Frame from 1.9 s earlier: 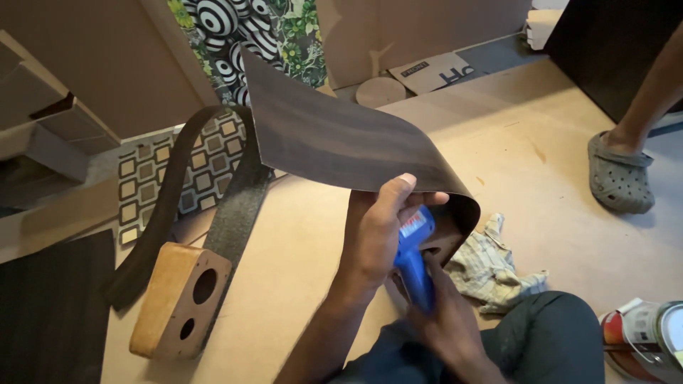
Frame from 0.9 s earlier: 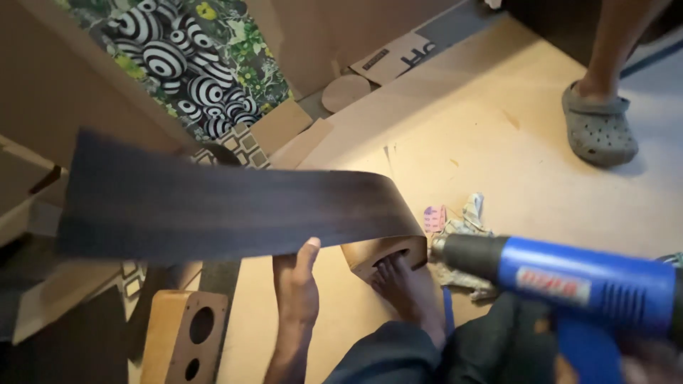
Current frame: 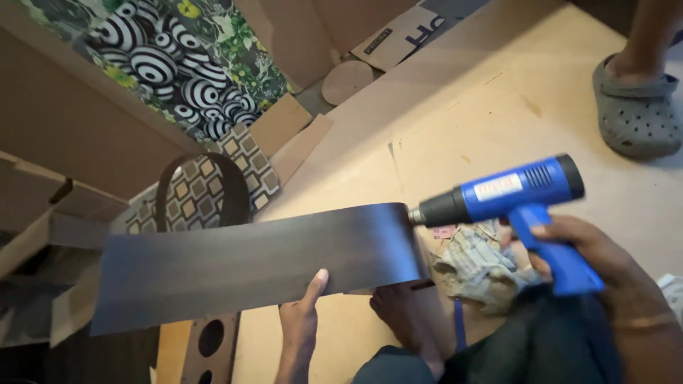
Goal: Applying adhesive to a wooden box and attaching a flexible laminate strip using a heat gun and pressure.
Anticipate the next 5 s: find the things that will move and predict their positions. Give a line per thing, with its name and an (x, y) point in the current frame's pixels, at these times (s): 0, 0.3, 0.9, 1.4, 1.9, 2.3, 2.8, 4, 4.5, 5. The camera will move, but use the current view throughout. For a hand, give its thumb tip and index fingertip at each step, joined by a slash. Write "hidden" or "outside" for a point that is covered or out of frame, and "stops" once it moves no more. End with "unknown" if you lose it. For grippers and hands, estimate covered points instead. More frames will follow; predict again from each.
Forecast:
blue heat gun: (514, 194) (547, 241) (540, 210) (507, 168) (573, 235) (490, 152) (538, 206) (483, 156) (534, 196) (542, 170)
wide dark wood-grain laminate strip: (272, 261) (277, 263) (284, 271) (289, 275) (282, 271) (281, 278) (284, 283) (285, 280) (289, 280) (295, 278)
left hand: (320, 273)/(316, 265) (322, 276)/(321, 277) (331, 280)/(331, 282) (332, 284)/(335, 286) (331, 283)/(335, 285) (329, 287)/(334, 289) stops
right hand: (537, 229)/(510, 228) (571, 286)/(557, 292) (571, 251)/(550, 245) (523, 210)/(513, 199) (602, 299)/(597, 285) (509, 203)/(512, 192) (571, 279)/(572, 262) (499, 213)/(510, 205) (559, 242)/(547, 244) (527, 203)/(552, 184)

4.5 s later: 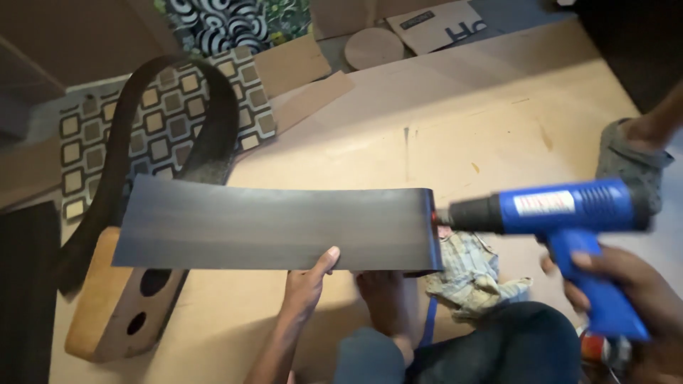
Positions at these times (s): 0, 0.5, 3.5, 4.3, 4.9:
blue heat gun: (557, 211) (551, 189) (545, 214) stops
wide dark wood-grain laminate strip: (286, 229) (291, 228) hidden (297, 231) (297, 238)
checked cream cloth rag: (470, 277) (470, 277) (448, 242) (467, 275) (470, 305)
right hand: (576, 260)/(554, 259) (527, 215)/(555, 205) (449, 223)/(442, 213) (470, 267)/(461, 254) (467, 260)/(456, 247)

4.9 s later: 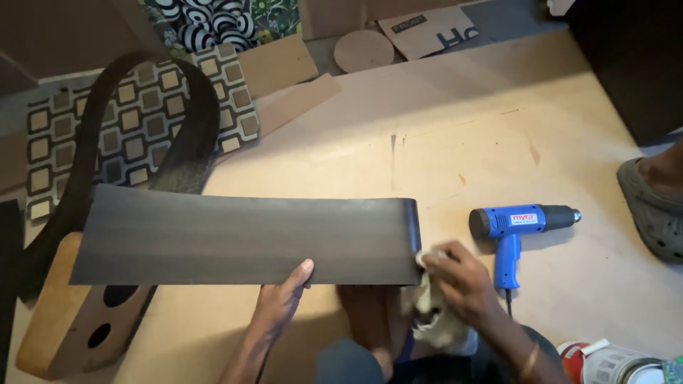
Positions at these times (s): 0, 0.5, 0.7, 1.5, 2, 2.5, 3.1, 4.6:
wide dark wood-grain laminate strip: (258, 241) (258, 240) (256, 242) (249, 247) (262, 254) (261, 248) (271, 255) (273, 254)
checked cream cloth rag: (435, 315) (424, 283) (423, 251) (420, 256) (445, 294) (446, 267) (427, 216) (439, 224)
left hand: (309, 259)/(311, 266) (308, 261)/(309, 270) (306, 261)/(309, 265) (303, 270)/(305, 268) (303, 280)/(292, 253) (302, 274)/(303, 270) (303, 279)/(303, 282) (299, 279)/(293, 257)
right hand: (435, 267)/(424, 253) (428, 274)/(412, 255) (414, 236)/(405, 222) (416, 276)/(400, 260) (415, 266)/(404, 255) (416, 245)/(407, 233) (415, 270)/(400, 255) (410, 251)/(404, 238)

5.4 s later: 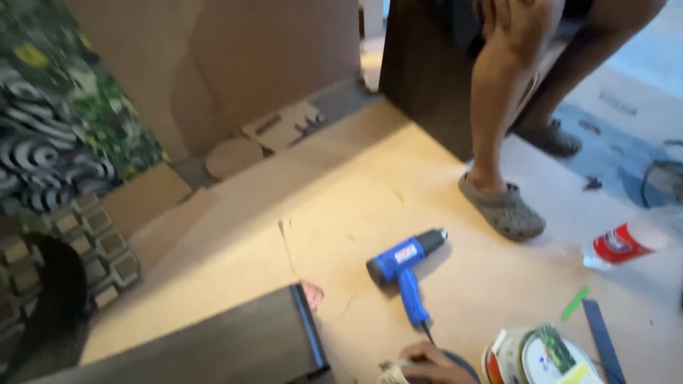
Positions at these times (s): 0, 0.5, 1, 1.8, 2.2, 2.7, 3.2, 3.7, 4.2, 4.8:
checked cream cloth rag: (395, 373) (393, 311) (352, 373) outside outside outside (343, 339) (335, 353) (337, 352) outside
right hand: (412, 376)/(399, 363) (339, 322)/(336, 317) (316, 340)/(302, 333) (333, 329)/(320, 324) (342, 335)/(326, 331) (336, 344)/(320, 339) (286, 382)/(266, 378) outside outside (290, 359)/(276, 359)

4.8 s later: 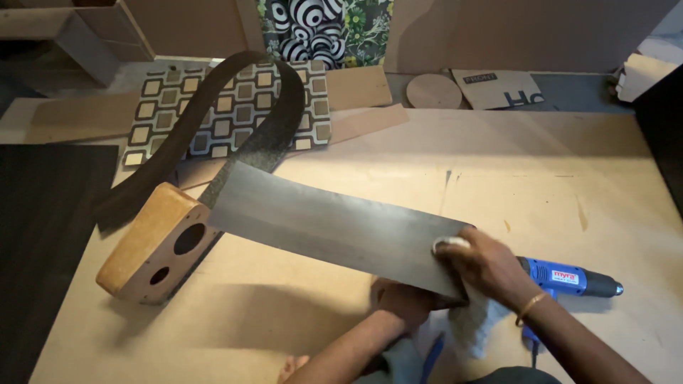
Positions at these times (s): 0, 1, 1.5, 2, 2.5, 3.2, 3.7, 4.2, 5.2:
checked cream cloth rag: (475, 315) (482, 288) (446, 316) (446, 308) (446, 312) (469, 296) (461, 322) (468, 329) (438, 338)
left hand: (443, 298)/(443, 270) (428, 300)/(440, 280) (434, 293)/(436, 267) (425, 308)/(426, 279) (417, 316)/(434, 297) (437, 297)/(436, 283) (444, 301)/(435, 284) (427, 302)/(427, 288) (430, 293)/(428, 279)
right hand: (443, 253)/(431, 245) (412, 243)/(408, 236) (427, 238)/(422, 226) (424, 228)/(421, 219) (438, 232)/(440, 226) (475, 279)/(466, 264) (476, 299)/(459, 285) (477, 264)/(465, 253) (465, 284)/(466, 276)

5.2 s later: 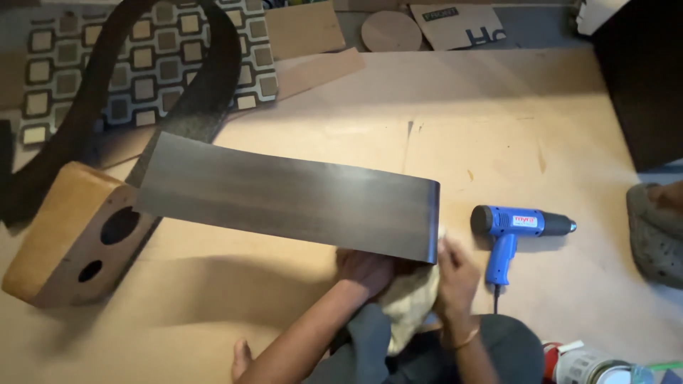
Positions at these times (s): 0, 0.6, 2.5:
wide dark wood-grain laminate strip: (293, 199) (297, 205) (403, 175)
checked cream cloth rag: (411, 301) (409, 307) (493, 287)
wooden speaker box with round holes: (406, 265) (406, 267) (426, 242)
left hand: (403, 258)/(399, 243) (399, 256)/(395, 244) (405, 278)/(414, 267)
right hand: (437, 245)/(437, 236) (431, 258)/(427, 252) (508, 220)/(504, 211)

